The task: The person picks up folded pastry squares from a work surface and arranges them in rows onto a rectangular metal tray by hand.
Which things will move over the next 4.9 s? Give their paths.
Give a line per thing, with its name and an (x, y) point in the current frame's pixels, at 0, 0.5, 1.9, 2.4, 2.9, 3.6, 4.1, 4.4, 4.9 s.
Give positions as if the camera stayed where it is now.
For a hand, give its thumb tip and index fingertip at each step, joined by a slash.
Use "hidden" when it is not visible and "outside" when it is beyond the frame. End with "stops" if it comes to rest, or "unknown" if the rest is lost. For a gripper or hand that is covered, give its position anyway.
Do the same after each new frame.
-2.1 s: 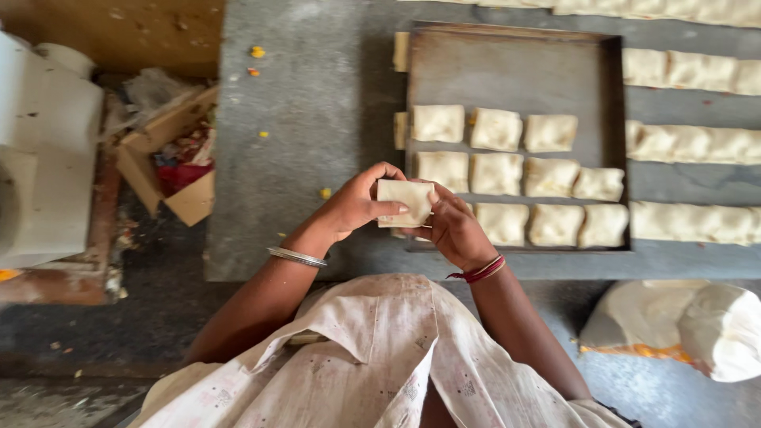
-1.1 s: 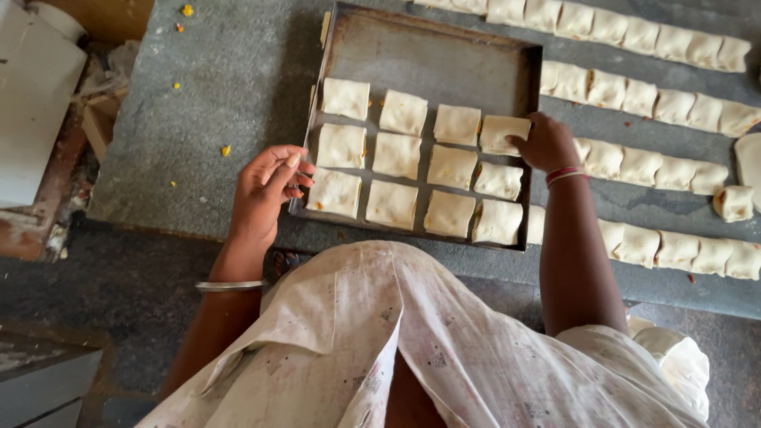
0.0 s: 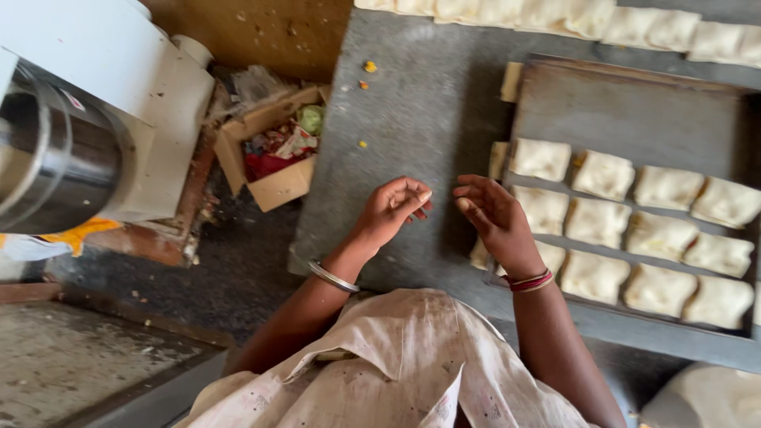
folded pastry square: (376, 4) outside (465, 228) (570, 153) (558, 135) (547, 131) (550, 123) (551, 122) (551, 114)
left hand: (425, 195)/(427, 197) (384, 24)/(380, 14) (468, 238)/(477, 212) (486, 213)/(479, 203) (431, 232)/(427, 225) (419, 203)/(413, 193) (415, 164)/(406, 161) (415, 168)/(408, 167) (411, 168)/(404, 169)
right hand: (459, 210)/(456, 186) (439, 200)/(443, 182) (502, 209)/(471, 201) (571, 153)/(573, 145) (567, 134)/(571, 121) (563, 150)/(587, 119) (542, 134)/(566, 105) (544, 124)/(561, 106) (548, 121)/(564, 94)

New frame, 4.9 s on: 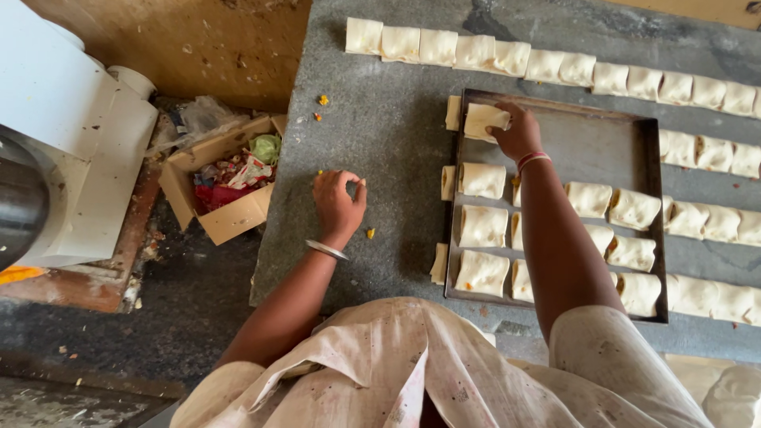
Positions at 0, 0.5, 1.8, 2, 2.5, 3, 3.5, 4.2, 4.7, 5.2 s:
folded pastry square: (484, 226) (484, 226) (475, 222) (474, 210) (479, 206) stops
folded pastry square: (483, 272) (483, 272) (483, 272) (483, 272) (475, 266) (470, 258) (469, 259) (478, 259) stops
folded pastry square: (523, 281) (523, 281) (523, 281) (523, 281) (523, 281) (523, 281) (523, 281) (529, 268) (529, 272) (528, 263)
left hand: (362, 180)/(355, 181) (358, 180)/(351, 181) (356, 179)/(335, 160) (355, 179)/(334, 160) (358, 178)/(339, 159) (358, 177)/(341, 158) (358, 177)/(347, 162) (359, 176)/(347, 161) (358, 177)/(349, 165) (357, 179)/(350, 172)
right hand: (486, 130)/(496, 105) (480, 162)/(481, 140) (465, 224)/(458, 197) (467, 214)/(462, 189) (469, 270)/(466, 236) (467, 259)/(458, 233) (471, 260)/(459, 232) (523, 271)/(520, 244) (519, 279)/(523, 252) (520, 267)/(520, 242)

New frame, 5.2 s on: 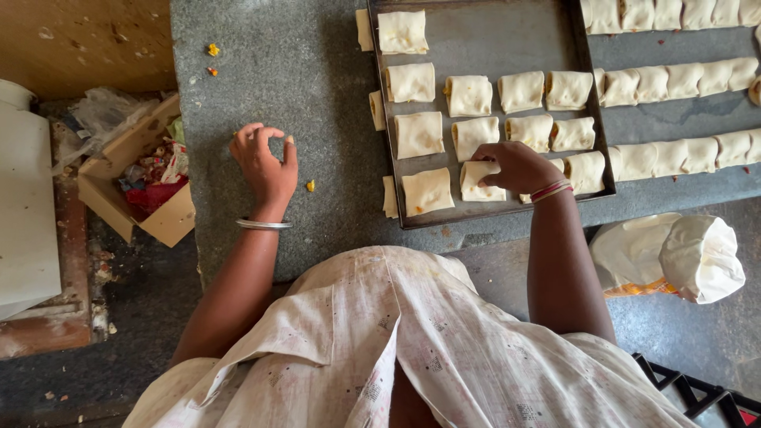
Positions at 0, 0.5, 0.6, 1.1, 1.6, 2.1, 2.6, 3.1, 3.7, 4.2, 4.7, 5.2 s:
folded pastry square: (554, 168) (554, 168) (554, 168) (542, 184) (539, 186) (537, 177) (537, 176) (533, 168) (533, 168) (533, 168) (558, 174) (555, 176)
folded pastry square: (585, 172) (585, 172) (585, 172) (585, 172) (585, 172) (585, 172) (585, 172) (600, 167) (609, 170) (637, 176) (671, 176) (657, 176)
left hand: (289, 140)/(278, 135) (290, 141)/(279, 135) (290, 141)/(279, 136) (293, 139)/(283, 133) (295, 140)/(282, 132) (295, 141)/(282, 133) (298, 142)/(285, 132) (300, 136)/(285, 124) (386, 171)/(365, 154) (508, 180)/(493, 158) (553, 177)/(549, 158) (554, 193)/(556, 159)
right hand: (480, 185)/(475, 160) (479, 187)/(470, 162) (478, 187)/(468, 162) (540, 176)/(537, 154) (534, 192)/(532, 164) (536, 178)/(533, 156) (536, 176)/(531, 155) (591, 177)/(590, 161) (579, 186)/(567, 149) (588, 178)/(580, 147) (606, 177)/(600, 149) (609, 178)/(601, 150)

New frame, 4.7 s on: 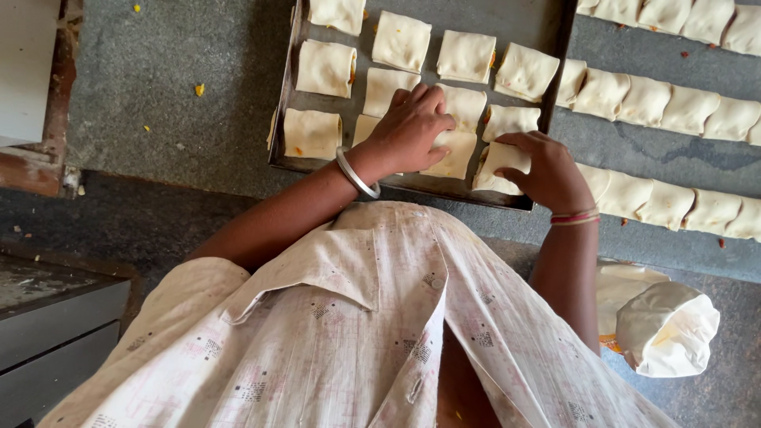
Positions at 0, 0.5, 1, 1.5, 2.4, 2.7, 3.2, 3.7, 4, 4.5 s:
folded pastry square: (326, 68) (326, 68) (326, 68) (326, 68) (326, 68) (326, 68) (326, 68) (326, 68) (326, 68) (280, 56)
folded pastry square: (452, 155) (454, 158) (455, 161) (453, 162) (454, 160) (453, 159) (409, 146) stops
folded pastry square: (501, 168) (500, 170) (500, 173) (503, 170) (498, 170) (495, 168) (460, 153) stops
left hand: (442, 155)/(443, 132) (443, 174)/(455, 138) (445, 166)/(463, 136) (446, 165)/(463, 145) (445, 161)/(466, 138) (452, 166)/(465, 137) (373, 132)/(380, 112) (299, 109)/(302, 103) (243, 82)/(245, 76) (275, 76)/(260, 23)
right hand: (496, 172)/(498, 139) (498, 174)/(498, 141) (499, 174)/(501, 140) (500, 172)/(503, 139) (496, 174)/(494, 142) (494, 172)/(492, 140) (481, 124)/(482, 105) (343, 86)/(340, 70) (314, 83)/(312, 65) (267, 66)/(263, 22)

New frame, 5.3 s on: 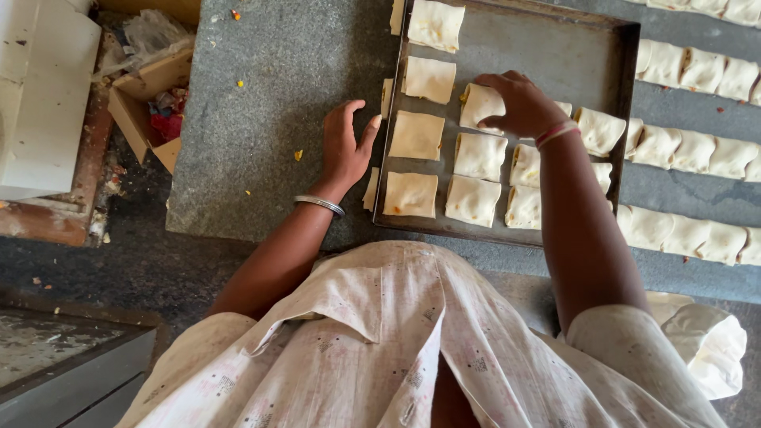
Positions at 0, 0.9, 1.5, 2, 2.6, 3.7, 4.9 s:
folded pastry square: (482, 108) (485, 89) stops
folded pastry square: (562, 111) (562, 111) (562, 111) (562, 111) (543, 121) (540, 99) (540, 99)
right hand: (479, 120)/(478, 77) (483, 95)/(478, 62) (477, 143)/(480, 112) (470, 150)/(471, 118) (539, 122)/(544, 91) (540, 138)/(543, 110) (594, 136)/(607, 106)

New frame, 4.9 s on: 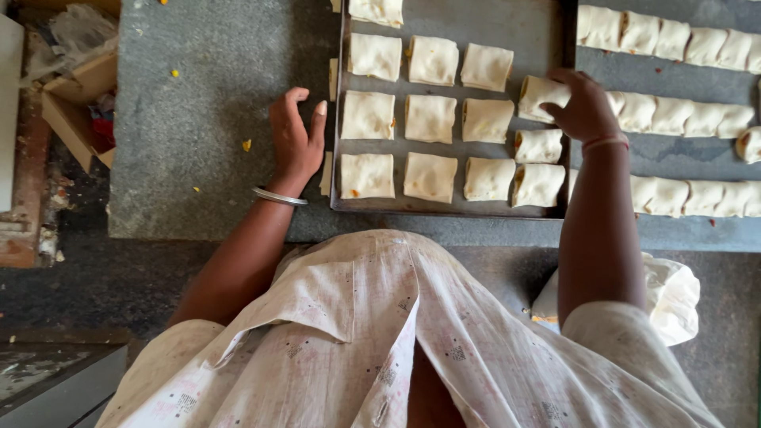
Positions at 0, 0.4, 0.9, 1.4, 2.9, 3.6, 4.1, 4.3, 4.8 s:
folded pastry square: (543, 99) (546, 102) (548, 87) (521, 86) stops
folded pastry square: hidden hidden hidden hidden outside outside outside outside (224, 198)
small folded pastry square: (539, 146) (539, 146) (539, 146) (539, 153) (508, 132) stops
left hand: (323, 109)/(306, 92) (314, 110)/(299, 96) (315, 111)/(298, 98) (312, 112)/(299, 98) (275, 99)/(266, 89) outside outside (192, 49)/(174, 14) (277, 211)/(266, 151)
right hand: (542, 106)/(551, 74) (548, 113)/(553, 76) (548, 99)/(550, 62) (535, 163)/(533, 131) (297, 111)/(292, 76) (260, 123)/(258, 96) (299, 101)/(309, 54) (263, 124)/(278, 82) (300, 209)/(293, 172)

